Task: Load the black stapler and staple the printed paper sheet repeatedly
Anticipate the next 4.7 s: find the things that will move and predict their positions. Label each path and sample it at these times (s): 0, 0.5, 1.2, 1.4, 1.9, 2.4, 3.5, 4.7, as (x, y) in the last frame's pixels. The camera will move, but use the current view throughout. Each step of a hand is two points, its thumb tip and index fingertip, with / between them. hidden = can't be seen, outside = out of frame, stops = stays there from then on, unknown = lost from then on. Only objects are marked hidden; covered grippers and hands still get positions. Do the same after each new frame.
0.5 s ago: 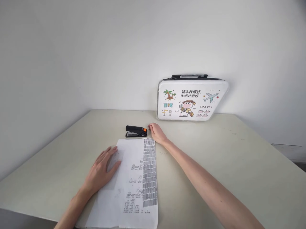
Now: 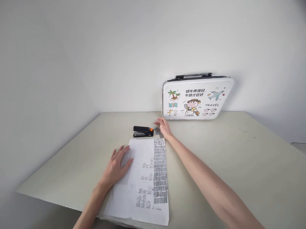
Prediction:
black stapler with orange button: (143, 131) (143, 131) (143, 131) (143, 131) (143, 131) (146, 128) (216, 155) (230, 165)
left hand: (132, 159)/(131, 149) (131, 157)/(130, 147) (125, 149)/(123, 143) (122, 143)/(122, 142) (126, 128)/(123, 125) (149, 129)/(145, 127) (211, 157)/(206, 151) (211, 170)/(206, 166)
right hand: (156, 120)/(156, 118) (169, 125)/(168, 122) (235, 141)/(227, 136) (235, 142)/(228, 137) (235, 142)/(227, 137) (235, 141)/(227, 137) (237, 141)/(229, 138) (236, 142)/(222, 149)

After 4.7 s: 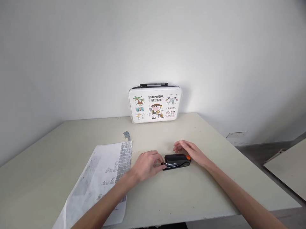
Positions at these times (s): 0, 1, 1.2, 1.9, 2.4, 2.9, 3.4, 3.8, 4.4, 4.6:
left hand: (165, 168)/(162, 165) (131, 140)/(129, 143) (133, 139)/(131, 140) (133, 135)/(127, 129) (133, 137)/(131, 131) (136, 137)/(139, 132) (139, 140)/(139, 141) (146, 142)/(145, 144) (154, 149)/(152, 148) (158, 159)/(154, 157)

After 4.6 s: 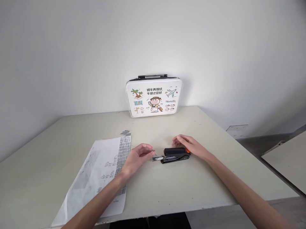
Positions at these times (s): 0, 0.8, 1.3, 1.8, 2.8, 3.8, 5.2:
black stapler with orange button: (176, 155) (176, 155) (176, 155) (177, 155) (172, 162) (166, 177) (161, 179)
printed paper sheet: (100, 174) (100, 174) (100, 174) (100, 174) (108, 178) (118, 172) (126, 166)
left hand: (156, 153)/(152, 151) (156, 162)/(154, 156) (163, 159)/(158, 156) (168, 157)/(159, 157) (111, 219)/(130, 198) (139, 226)/(148, 200) (151, 214)/(157, 188)
right hand: (178, 137)/(174, 144) (179, 137)/(174, 144) (182, 130)/(174, 141) (183, 131)/(176, 142) (168, 149)/(172, 161) (158, 159)/(157, 163) (150, 165)/(149, 162)

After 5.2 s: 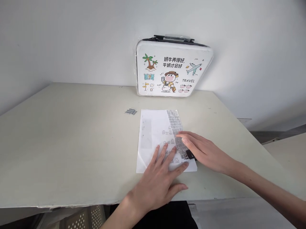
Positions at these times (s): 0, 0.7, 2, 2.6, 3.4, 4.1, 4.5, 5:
black stapler with orange button: (192, 155) (188, 154) (187, 154) (212, 150) (209, 150) (231, 142) (250, 135) (212, 117)
printed paper sheet: (163, 138) (163, 138) (162, 139) (161, 137) (164, 138) (173, 135) (202, 131) (223, 129)
left hand: (188, 188)/(190, 163) (191, 189)/(192, 162) (191, 188)/(190, 162) (191, 187)/(190, 160) (192, 185)/(193, 163) (161, 162)/(165, 142) (197, 152)/(194, 137) (202, 138)/(204, 133)
right hand: (184, 139)/(175, 138) (182, 139)/(175, 139) (181, 139)/(176, 138) (179, 141)/(173, 135) (202, 153)/(198, 146) (230, 143)/(229, 140) (249, 133)/(248, 131) (212, 118)/(211, 116)

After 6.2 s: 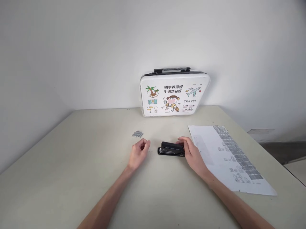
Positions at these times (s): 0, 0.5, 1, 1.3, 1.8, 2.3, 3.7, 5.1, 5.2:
black stapler with orange button: (172, 149) (171, 149) (168, 153) (169, 152) (176, 143) (176, 144) (173, 147) (171, 149) (171, 149)
single gray staple strip: hidden hidden hidden (151, 151) (148, 149) hidden hidden (200, 156) (217, 148)
left hand: (150, 141)/(144, 150) (147, 138)/(147, 144) (146, 140)/(156, 141) (149, 143)/(156, 143) (150, 143)/(153, 143) (141, 137)/(143, 136) (116, 134)/(116, 135) (190, 149)/(189, 144) (177, 145)/(176, 139)
right hand: (184, 140)/(179, 141) (173, 150)/(173, 147) (177, 155)/(164, 155) (174, 157)/(163, 158) (179, 148)/(176, 141) (176, 148)/(177, 140) (174, 150)/(172, 143) (198, 159)/(195, 162) (217, 154)/(215, 155)

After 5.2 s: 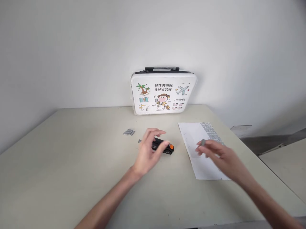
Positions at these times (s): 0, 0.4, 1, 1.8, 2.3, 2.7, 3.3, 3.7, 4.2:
black stapler with orange button: (160, 145) (160, 145) (158, 145) (157, 148) (152, 152) (113, 140) stops
single gray staple strip: (203, 143) (227, 141) stops
left hand: (166, 141)/(165, 135) (139, 137)/(139, 135) (139, 142)/(139, 135) (140, 149)/(138, 144) (151, 157)/(146, 142) (116, 144)/(106, 137) (112, 157)/(103, 148) (119, 182)/(112, 167) (120, 184)/(112, 167)
right hand: (202, 148)/(200, 149) (232, 137)/(233, 138) (172, 137)/(164, 139) (171, 140)/(162, 142) (171, 142)/(163, 142) (170, 143)/(162, 145) (170, 155)/(165, 154) (170, 159)/(165, 158) (169, 164)/(165, 163)

